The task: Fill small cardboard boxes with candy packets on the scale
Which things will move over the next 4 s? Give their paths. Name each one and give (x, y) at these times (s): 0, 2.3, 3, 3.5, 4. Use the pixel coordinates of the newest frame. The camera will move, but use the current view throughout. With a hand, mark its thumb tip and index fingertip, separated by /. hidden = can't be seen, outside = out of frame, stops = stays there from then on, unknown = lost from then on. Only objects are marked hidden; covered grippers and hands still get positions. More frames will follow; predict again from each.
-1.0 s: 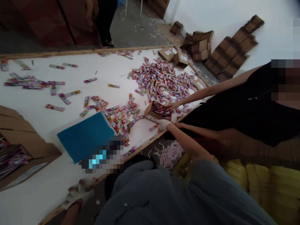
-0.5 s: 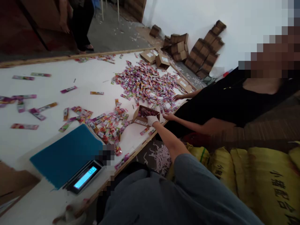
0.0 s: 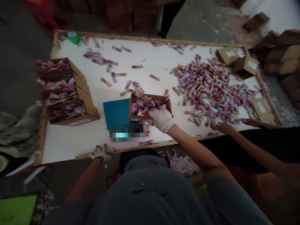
small cardboard box of candy: (150, 108) (126, 114) stops
right hand: (153, 116)/(149, 117) (131, 96)/(130, 95) (132, 100)/(131, 98) (144, 105)/(142, 104) (166, 96)/(164, 96)

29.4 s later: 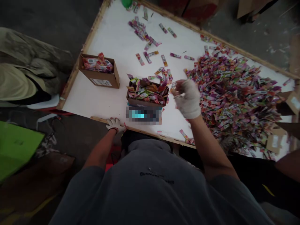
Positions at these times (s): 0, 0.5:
candy packet: (175, 92) (172, 87)
right hand: (170, 91)/(169, 85) (166, 86)/(171, 72)

